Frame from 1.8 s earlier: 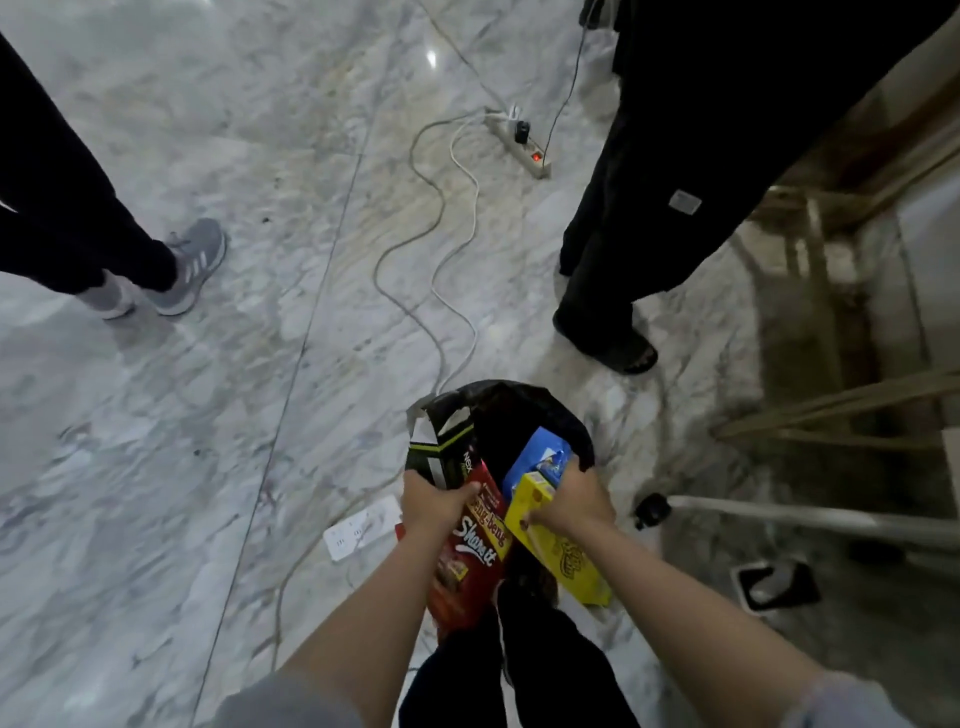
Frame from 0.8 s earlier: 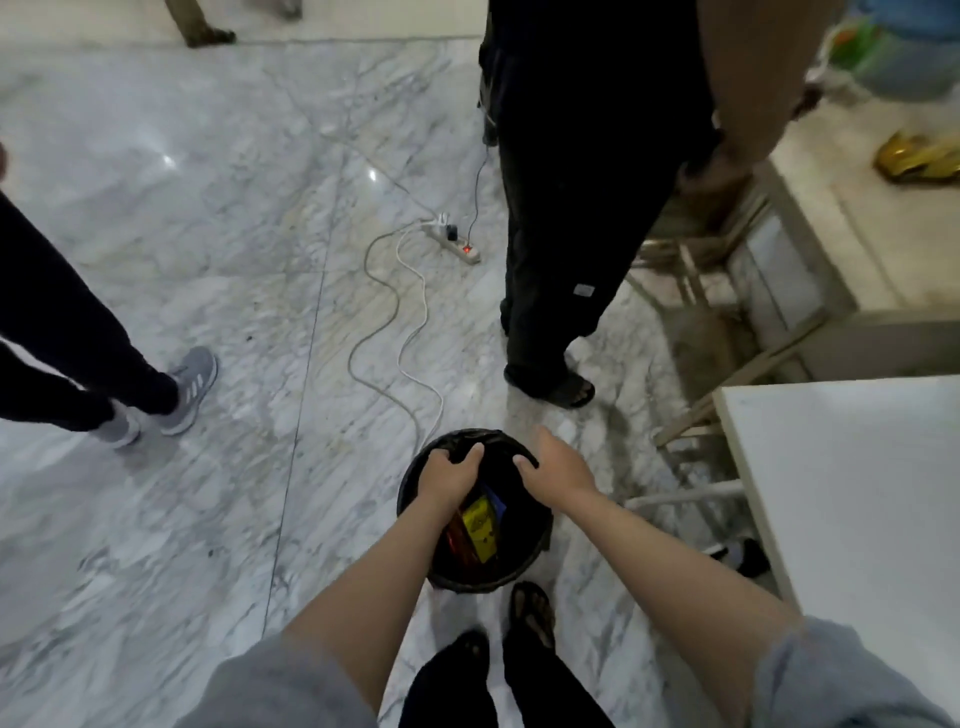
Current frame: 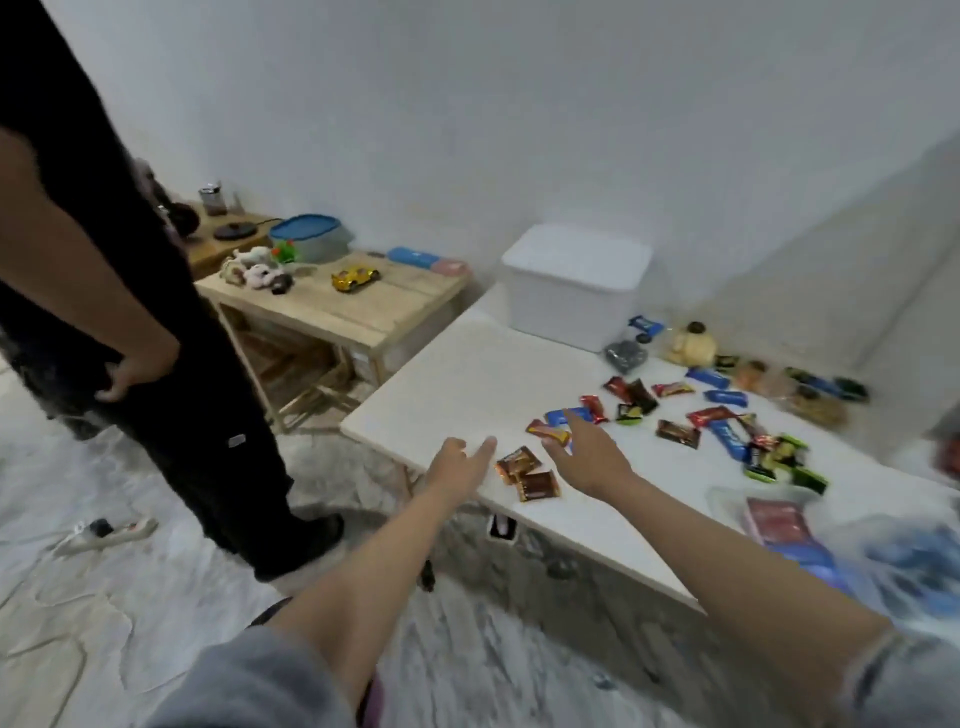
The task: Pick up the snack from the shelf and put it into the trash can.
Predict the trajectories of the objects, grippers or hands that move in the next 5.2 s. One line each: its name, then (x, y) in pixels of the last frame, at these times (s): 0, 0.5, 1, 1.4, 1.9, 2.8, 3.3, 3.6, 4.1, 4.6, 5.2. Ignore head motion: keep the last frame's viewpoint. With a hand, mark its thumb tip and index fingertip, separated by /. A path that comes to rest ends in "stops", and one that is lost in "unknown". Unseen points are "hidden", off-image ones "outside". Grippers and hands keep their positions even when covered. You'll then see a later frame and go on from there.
red Astor box: (948, 455) (948, 455) (948, 455) (958, 476) (945, 486) (851, 498) (534, 555) (350, 635) outside outside (297, 672)
blue Kalpa pouch and brown carton: outside outside outside outside outside outside (685, 558) (461, 625) outside (318, 685) (329, 648)
left hand: (493, 434)/(467, 445) (926, 481)/(897, 507) outside outside outside/(958, 459) outside/(918, 513) (594, 615)/(564, 605) (354, 710)/(344, 707) outside (214, 711)/outside (243, 679)/(216, 704)
right hand: (544, 437)/(565, 409) outside outside outside outside outside (737, 609)/(761, 604) (462, 683)/(499, 664) outside (265, 663)/(315, 669) (286, 620)/(313, 629)

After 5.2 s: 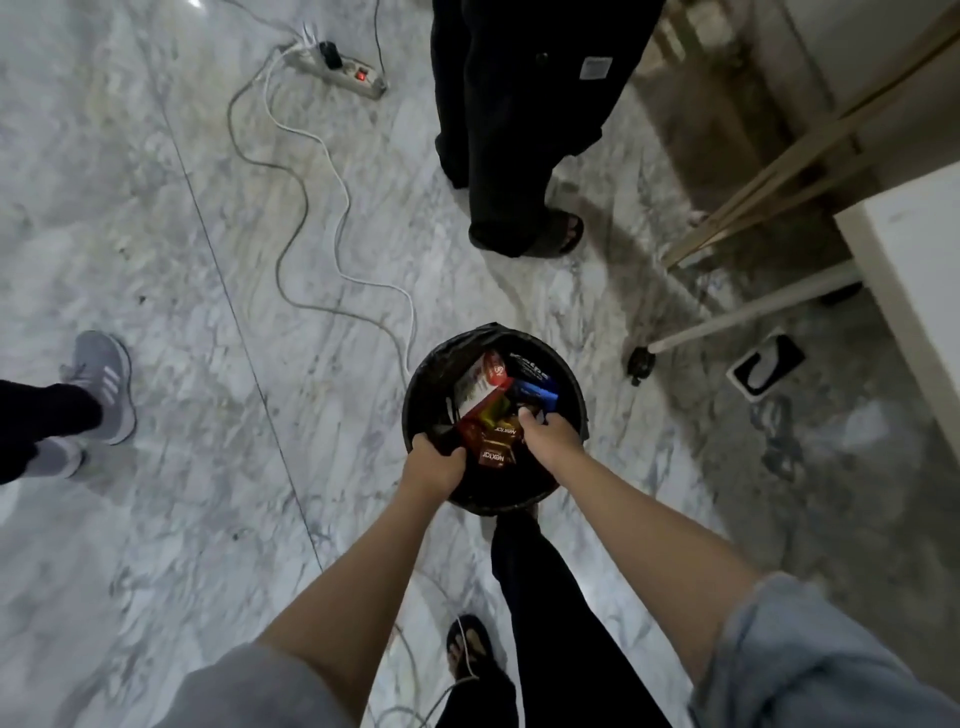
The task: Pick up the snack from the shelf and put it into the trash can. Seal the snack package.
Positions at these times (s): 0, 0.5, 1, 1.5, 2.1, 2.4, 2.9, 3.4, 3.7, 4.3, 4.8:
left hand: (463, 447)/(426, 437) (484, 512)/(451, 494) outside outside outside outside outside outside outside unknown
right hand: (524, 406)/(540, 420) (544, 473)/(543, 495) outside outside outside outside outside outside outside outside unknown

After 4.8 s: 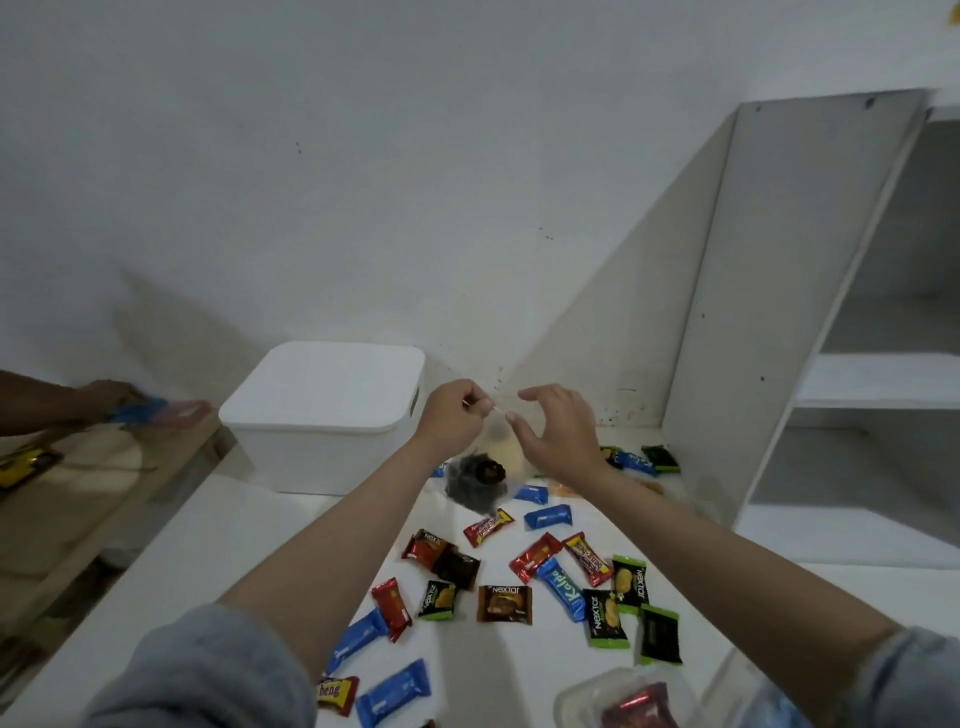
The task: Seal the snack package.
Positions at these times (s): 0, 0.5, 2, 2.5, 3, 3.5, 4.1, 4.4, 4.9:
clear zip bag of dark snacks: (480, 468) (480, 457) (488, 476) (496, 469) (492, 472) (512, 488) (497, 483) (510, 479) (491, 483)
left hand: (486, 401)/(489, 407) (484, 404)/(488, 409) (486, 402)/(485, 409) (482, 406)/(479, 411) (496, 412)/(494, 415) (501, 423)/(495, 425) (499, 411)/(494, 416) stops
right hand: (507, 412)/(518, 397) (505, 411)/(508, 413) (496, 408)/(498, 411) (502, 409)/(504, 413) (499, 413)/(501, 415) (515, 419)/(515, 425) stops

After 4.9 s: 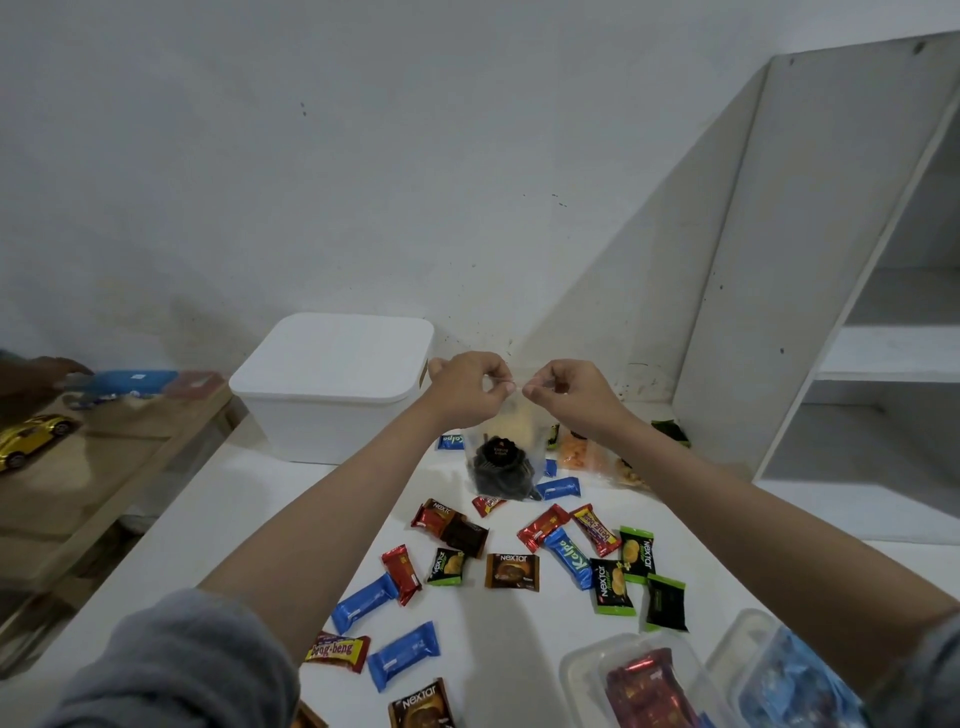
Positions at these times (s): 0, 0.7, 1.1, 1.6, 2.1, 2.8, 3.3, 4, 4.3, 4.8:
clear zip bag of dark snacks: (502, 453) (510, 450) (517, 450) (514, 447) (494, 456) (532, 466) (527, 462) (526, 482) (516, 523) (516, 613)
left hand: (513, 379)/(511, 385) (517, 372)/(516, 379) (522, 373)/(519, 379) (494, 386)/(489, 390) (502, 389)/(500, 397) (522, 409)/(531, 423) (522, 419)/(528, 421) (510, 449)/(502, 436) (505, 493)/(504, 501) (509, 577)/(483, 580)
right hand: (523, 384)/(527, 390) (524, 380)/(529, 386) (530, 384)/(543, 387) (553, 394)/(565, 398) (528, 407)/(528, 418) (524, 426)/(532, 432) (531, 427)/(529, 431) (539, 428)/(535, 437) (565, 417)/(542, 442) (538, 578)/(558, 552)

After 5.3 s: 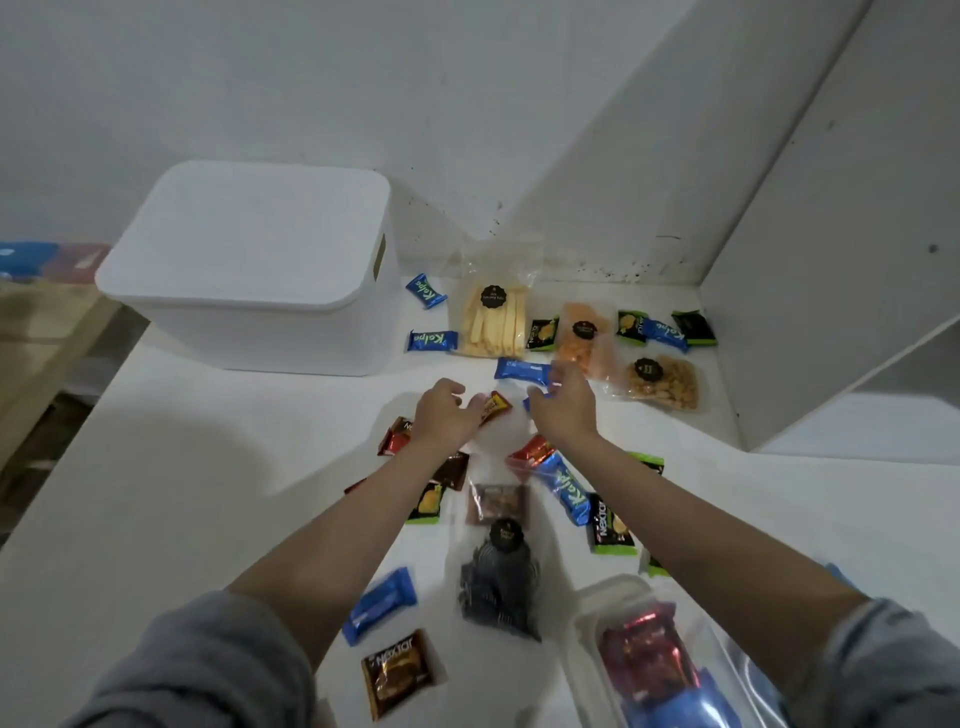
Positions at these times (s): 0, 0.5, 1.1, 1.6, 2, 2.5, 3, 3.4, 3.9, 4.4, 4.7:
clear zip bag of yellow sticks: (494, 314) (501, 290) (516, 293) (506, 383) (450, 450) (480, 466) (505, 473) (476, 491) (511, 488) (502, 476) (503, 493)
left hand: (483, 391)/(461, 390) (494, 338)/(468, 319) (499, 283)/(471, 272) (453, 233)/(456, 241) (458, 274)/(470, 284) (482, 289)/(493, 299) (510, 288)/(511, 297) (490, 290)/(495, 302) (514, 301)/(512, 304) (508, 285)/(510, 294) (513, 307)/(513, 316)
right hand: (532, 389)/(549, 367) (519, 322)/(526, 326) (552, 298)/(557, 286) (581, 338)/(599, 306) (534, 286)/(545, 257) (529, 295)/(532, 300) (543, 296)/(541, 299) (521, 302)/(525, 302) (546, 313)/(551, 324) (537, 300)/(537, 312) (533, 309)/(537, 324)

